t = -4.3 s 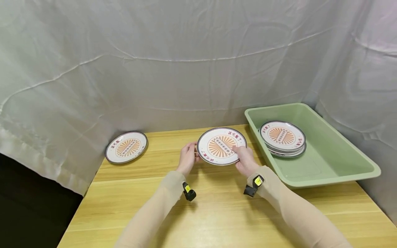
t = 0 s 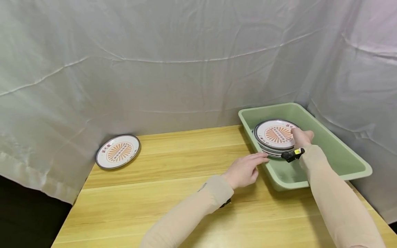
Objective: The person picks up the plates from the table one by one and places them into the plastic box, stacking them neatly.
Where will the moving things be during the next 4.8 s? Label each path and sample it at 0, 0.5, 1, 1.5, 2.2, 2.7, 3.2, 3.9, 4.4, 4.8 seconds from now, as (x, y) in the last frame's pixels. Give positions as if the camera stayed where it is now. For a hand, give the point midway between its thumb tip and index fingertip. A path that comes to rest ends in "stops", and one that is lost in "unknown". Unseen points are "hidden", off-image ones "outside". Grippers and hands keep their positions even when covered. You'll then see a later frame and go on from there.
left hand: (263, 164) (263, 164) (263, 164) (256, 162) (201, 141) (157, 139) (135, 146) (126, 158) (133, 160) (142, 161)

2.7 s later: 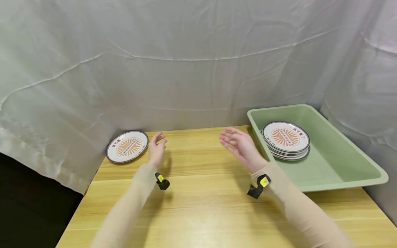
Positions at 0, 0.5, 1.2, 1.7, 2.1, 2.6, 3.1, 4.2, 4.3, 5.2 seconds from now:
white plate with orange sunburst: (128, 147) (128, 147) (128, 147) (129, 147) (135, 150) (150, 153) (170, 155) (192, 156) stops
left hand: (165, 136) (144, 142) (135, 154) (141, 156) (150, 157) (168, 159) (188, 164) (199, 162) (193, 155) (172, 151)
right hand: (228, 132) (209, 151) (203, 158) (206, 158) (208, 157) (215, 156) (222, 156) (227, 157) (227, 157) (225, 161)

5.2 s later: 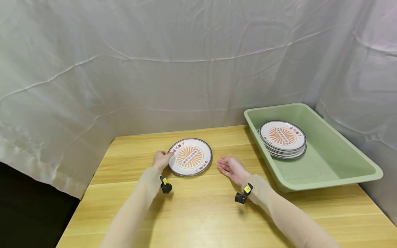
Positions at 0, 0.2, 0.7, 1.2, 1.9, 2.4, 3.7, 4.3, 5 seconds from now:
white plate with orange sunburst: (190, 157) (190, 157) (190, 157) (190, 157) (191, 157) (191, 157) (192, 159) (200, 158) (208, 158)
left hand: (170, 152) (172, 153) (176, 157) (177, 158) (177, 158) (176, 154) (178, 153) (186, 150) (192, 151)
right hand: (223, 161) (223, 161) (222, 161) (221, 161) (221, 161) (221, 161) (227, 159) (229, 155) (228, 146)

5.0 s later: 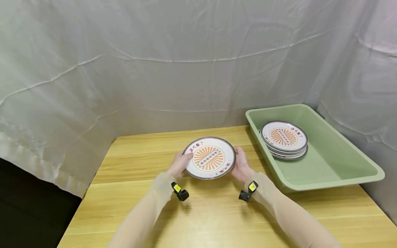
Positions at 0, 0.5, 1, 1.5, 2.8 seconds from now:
white plate with orange sunburst: (209, 158) (211, 159) (212, 160) (212, 160) (218, 152)
right hand: (230, 147) (227, 148) (227, 156) (229, 156) (237, 151)

